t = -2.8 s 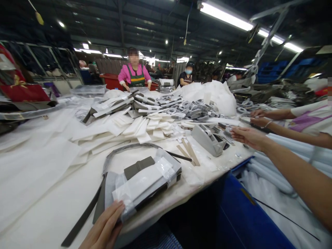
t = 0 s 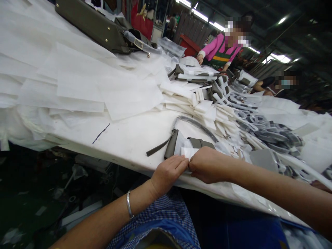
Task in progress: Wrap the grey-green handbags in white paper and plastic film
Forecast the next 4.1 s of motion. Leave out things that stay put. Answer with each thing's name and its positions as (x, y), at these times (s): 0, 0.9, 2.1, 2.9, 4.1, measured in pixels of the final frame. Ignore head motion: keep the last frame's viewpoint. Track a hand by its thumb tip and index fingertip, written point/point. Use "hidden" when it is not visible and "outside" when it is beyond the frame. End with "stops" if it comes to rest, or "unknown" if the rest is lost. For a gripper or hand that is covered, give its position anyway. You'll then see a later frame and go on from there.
grey-green handbag wrapped in white paper: (193, 150) (192, 151) (197, 161) (203, 160) (203, 158)
left hand: (184, 167)/(189, 161) (185, 166)/(189, 162) (184, 167)/(189, 163) (184, 166)/(190, 162) (186, 169)/(196, 165)
right hand: (193, 172)/(196, 171) (193, 169)/(199, 168) (198, 158)/(200, 161) (194, 152)/(192, 152) (188, 157)/(187, 135)

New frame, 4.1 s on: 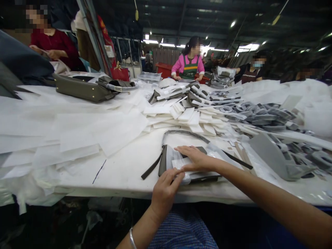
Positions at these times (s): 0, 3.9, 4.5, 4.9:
grey-green handbag wrapped in white paper: (191, 165) (231, 142) (196, 150) (194, 150)
brown and white hang tag: hidden outside (255, 168) (233, 151)
right hand: (180, 168)/(174, 147) outside (246, 132)/(239, 133) (247, 134)/(236, 130)

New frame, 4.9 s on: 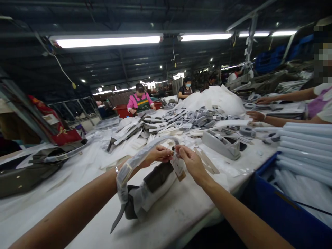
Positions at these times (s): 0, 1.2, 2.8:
brown and white hang tag: (178, 168) (189, 166) (146, 189)
left hand: (174, 152)/(173, 155) (178, 151)/(180, 151) (127, 156)/(125, 163)
right hand: (178, 150)/(175, 148) (188, 159)/(184, 159) (146, 193)/(144, 189)

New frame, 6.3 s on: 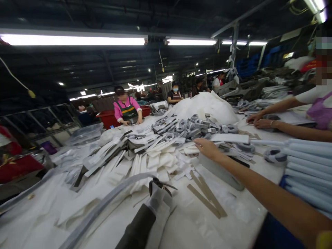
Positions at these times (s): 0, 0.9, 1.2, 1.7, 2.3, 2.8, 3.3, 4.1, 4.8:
grey-green handbag wrapped in white paper: (143, 225) (134, 248) outside outside outside outside outside outside outside
coiled strap in plastic film: hidden (178, 165) (129, 240) (103, 247) outside (84, 248) (99, 237) (96, 248) outside
brown cardboard strip: (207, 194) (207, 194) (207, 194) (207, 194) (207, 194) (207, 194) (204, 190) (198, 182) (132, 231)
right hand: (196, 145)/(192, 142) (188, 158)/(188, 167) (144, 210)/(146, 219) outside/(106, 241) outside (171, 208)/(169, 205) (210, 199)/(213, 200) (201, 187)/(196, 188) outside

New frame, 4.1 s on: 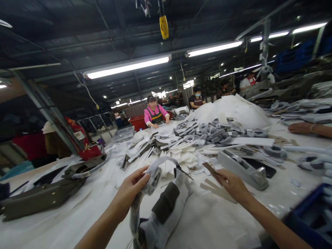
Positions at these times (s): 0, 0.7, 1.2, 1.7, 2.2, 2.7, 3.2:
grey-green handbag wrapped in white paper: (166, 210) (161, 217) (159, 220) (158, 220) (156, 223) (154, 224) (157, 223)
coiled strap in plastic film: (152, 181) (155, 182) (154, 181) (158, 176) (151, 185) (149, 189) hidden
brown cardboard strip: (213, 172) (167, 181) (163, 195) (156, 186) (142, 177) (149, 180) (150, 184)
left hand: (151, 172)/(151, 165) (156, 177)/(158, 168) (154, 178)/(158, 170) (149, 176)/(137, 162) (150, 179)/(147, 169) (146, 182)/(150, 179) (145, 195)/(150, 176)
right hand: (214, 174)/(211, 176) (158, 186)/(160, 193) (155, 178)/(152, 187) (153, 178)/(150, 184) (153, 189)/(149, 186) (151, 183)/(151, 184) (147, 190)/(149, 193)

